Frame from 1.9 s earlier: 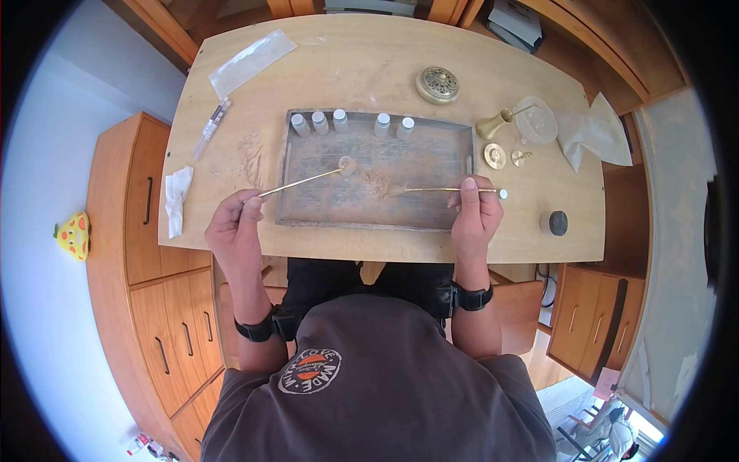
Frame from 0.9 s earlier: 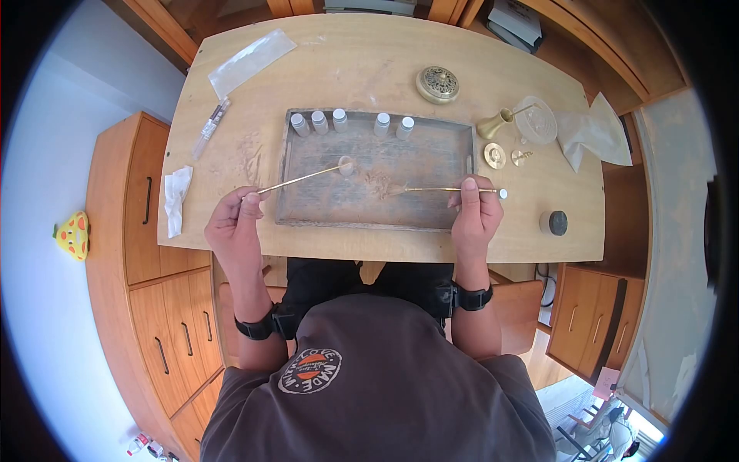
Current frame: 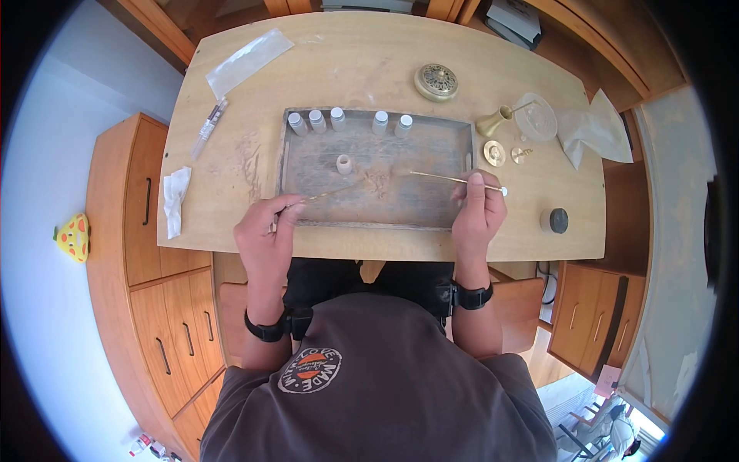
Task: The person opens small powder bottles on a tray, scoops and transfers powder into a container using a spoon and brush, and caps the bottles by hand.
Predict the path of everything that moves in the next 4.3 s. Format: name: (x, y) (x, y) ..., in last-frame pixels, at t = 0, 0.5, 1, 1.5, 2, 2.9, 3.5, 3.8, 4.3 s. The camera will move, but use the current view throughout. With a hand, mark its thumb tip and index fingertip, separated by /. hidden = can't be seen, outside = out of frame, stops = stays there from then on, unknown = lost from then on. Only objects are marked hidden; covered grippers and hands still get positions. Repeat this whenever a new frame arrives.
long brass spoon: (316, 196) (322, 197) (315, 196) (302, 189) (293, 184) (294, 181) (307, 199) (311, 193) (322, 194)
left hand: (296, 205)/(295, 197) (307, 206)/(306, 197) (292, 206)/(292, 198) (266, 203)/(263, 197) (253, 199)/(251, 193) (251, 195)/(253, 190) (278, 206)/(277, 200) (284, 205)/(281, 198) (297, 205)/(297, 196)
right hand: (476, 177)/(463, 178) (459, 181)/(447, 184) (463, 179)/(453, 182) (463, 179)/(452, 181) (463, 179)/(453, 181) (463, 179)/(453, 181) (476, 177)/(464, 176) (466, 175)/(456, 176) (457, 180)/(447, 181)

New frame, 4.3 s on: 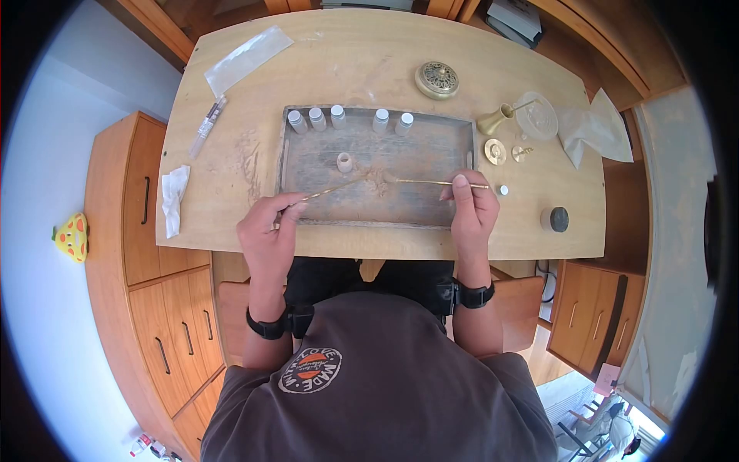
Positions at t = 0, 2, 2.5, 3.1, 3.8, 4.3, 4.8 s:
long brass spoon: (322, 193) (296, 182) (294, 181) (294, 181) (308, 192) (323, 189) (339, 192)
brass-handled brush: (436, 182) (438, 183) (438, 183) (437, 183) (452, 179) (443, 178) (440, 182)
left hand: (298, 204)/(297, 195) (257, 197)/(254, 191) (254, 194)/(253, 190) (249, 195)/(250, 191) (273, 203)/(271, 197) (294, 206)/(294, 198) (309, 205)/(309, 198)
right hand: (458, 178)/(449, 180) (460, 178)/(450, 178) (460, 178)/(450, 180) (459, 177)/(449, 179) (480, 178)/(467, 177) (463, 173)/(453, 175) (456, 179)/(448, 180)

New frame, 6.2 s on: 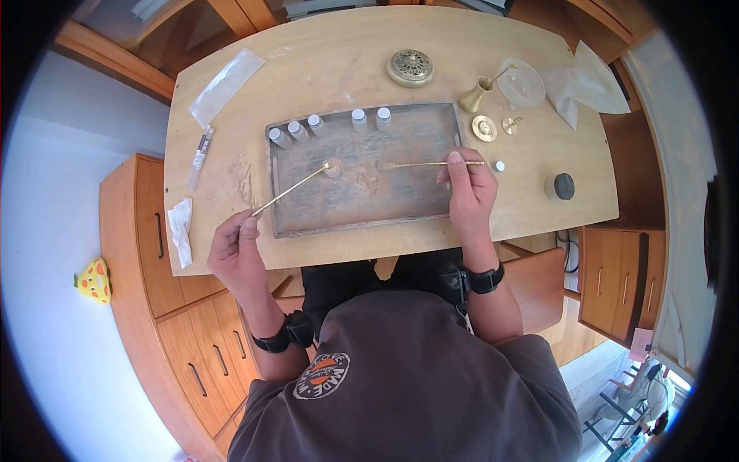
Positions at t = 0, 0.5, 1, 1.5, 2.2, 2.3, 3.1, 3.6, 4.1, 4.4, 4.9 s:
long brass spoon: (286, 192) (287, 193) (287, 193) (288, 198) (307, 195) (311, 194) (322, 206) (323, 206) (324, 204) (323, 204) (311, 202)
brass-handled brush: (432, 164) (432, 164) (432, 164) (432, 165) (439, 179) (436, 182) (431, 174) (430, 174) (431, 175) (436, 176) (439, 166)
left hand: (250, 219)/(245, 211) (248, 219)/(245, 212) (245, 218)/(246, 213) (249, 218)/(246, 212) (280, 219)/(278, 211) (286, 217)/(283, 208) (296, 219)/(292, 213) (298, 219)/(294, 213) (297, 218)/(293, 213) (293, 218)/(290, 212) (277, 218)/(274, 212)

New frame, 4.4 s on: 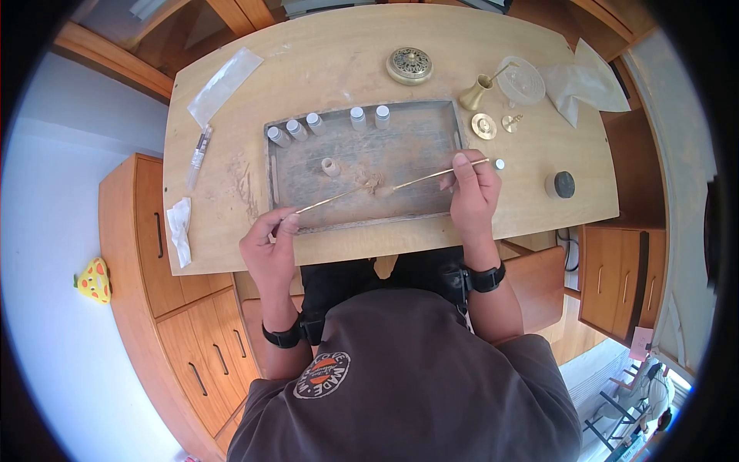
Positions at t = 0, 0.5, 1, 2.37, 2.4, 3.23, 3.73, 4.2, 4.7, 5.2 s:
long brass spoon: (322, 202) (310, 201) (288, 195) (281, 190) (281, 190) (282, 190) (284, 187) (289, 203) (312, 205) (319, 204)
left hand: (291, 217)/(288, 211) (275, 217)/(272, 211) (255, 216)/(252, 210) (247, 216)/(242, 208) (247, 216)/(242, 208) (246, 218)/(240, 210) (243, 218)/(238, 211) (252, 226)/(248, 220) (283, 218)/(279, 212) (292, 215)/(287, 210)

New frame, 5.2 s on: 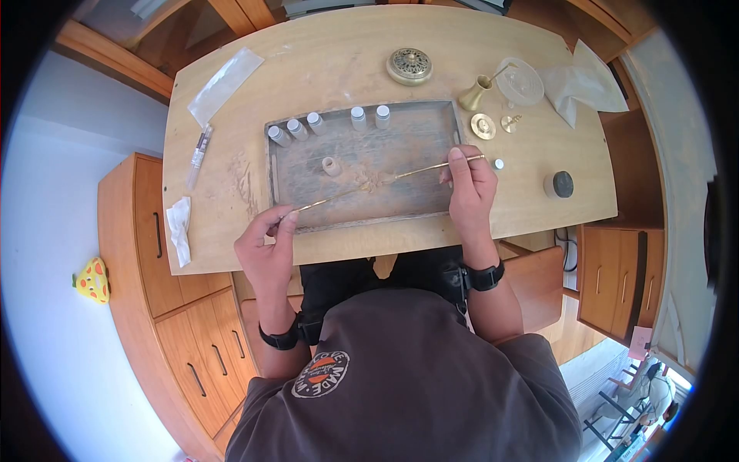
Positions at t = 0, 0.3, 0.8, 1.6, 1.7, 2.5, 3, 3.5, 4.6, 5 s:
long brass spoon: (319, 203) (318, 204) (285, 215) (289, 216) (290, 217) (293, 213) stops
small glass powder bottle: (331, 166) (331, 166) (331, 166) (331, 166) (331, 166) (331, 166) (331, 166) (321, 173) (342, 186) (350, 187)
small silver bottle cap: (499, 164) (499, 164) (499, 164) (499, 164) (499, 164) (499, 164) (499, 164) (499, 164) (505, 147) (364, 189)
left hand: (293, 214)/(288, 208) (290, 217)/(285, 211) (253, 235)/(250, 232) (266, 241)/(261, 238) (265, 241)/(261, 238) (273, 237)/(265, 232) (326, 184)/(307, 161) (332, 181)/(326, 168) (345, 194)/(336, 179) (349, 198)/(341, 182)
right hand: (455, 153)/(445, 158) (454, 152)/(444, 157) (468, 153)/(456, 155) (450, 196)/(447, 189) (448, 197)/(446, 190) (484, 181)/(481, 177) (486, 182)/(484, 177) (484, 184)/(484, 179) (495, 155)/(498, 142) (370, 197)/(363, 180)

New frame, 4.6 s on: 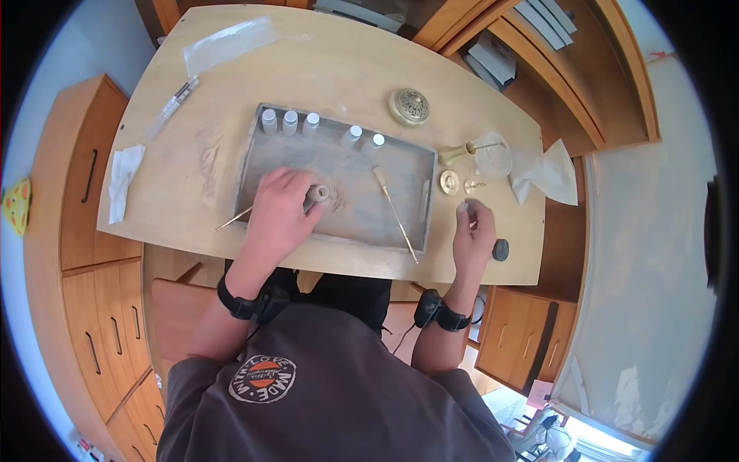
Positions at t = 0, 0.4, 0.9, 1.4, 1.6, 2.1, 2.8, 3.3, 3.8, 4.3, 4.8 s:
small glass powder bottle: (316, 195) (326, 200) (329, 206) (332, 207) (331, 208) (329, 209) (329, 208) (331, 204) (323, 196) (312, 157) (336, 131)
small silver bottle cap: (469, 208) (343, 207) (340, 207) (341, 206) (339, 207) (340, 208) (343, 207) (342, 203) (330, 191) (318, 153) (342, 126)
left hand: (317, 204)/(317, 187) (322, 211)/(323, 192) (324, 218)/(328, 200) (327, 220)/(330, 203) (325, 221)/(330, 201) (328, 220)/(330, 199) (327, 219)/(331, 200) (324, 214)/(333, 196) (325, 209)/(324, 187) (327, 169)/(326, 145) (332, 136)/(340, 121)
right hand: (458, 212)/(464, 202) (346, 216)/(347, 199) (346, 212)/(341, 196) (344, 212)/(343, 199) (346, 216)/(341, 201) (340, 205)/(351, 202) (342, 212)/(352, 212) (396, 218)/(406, 212) (417, 225)/(421, 224) (437, 225)/(435, 226) (437, 228)/(436, 230)

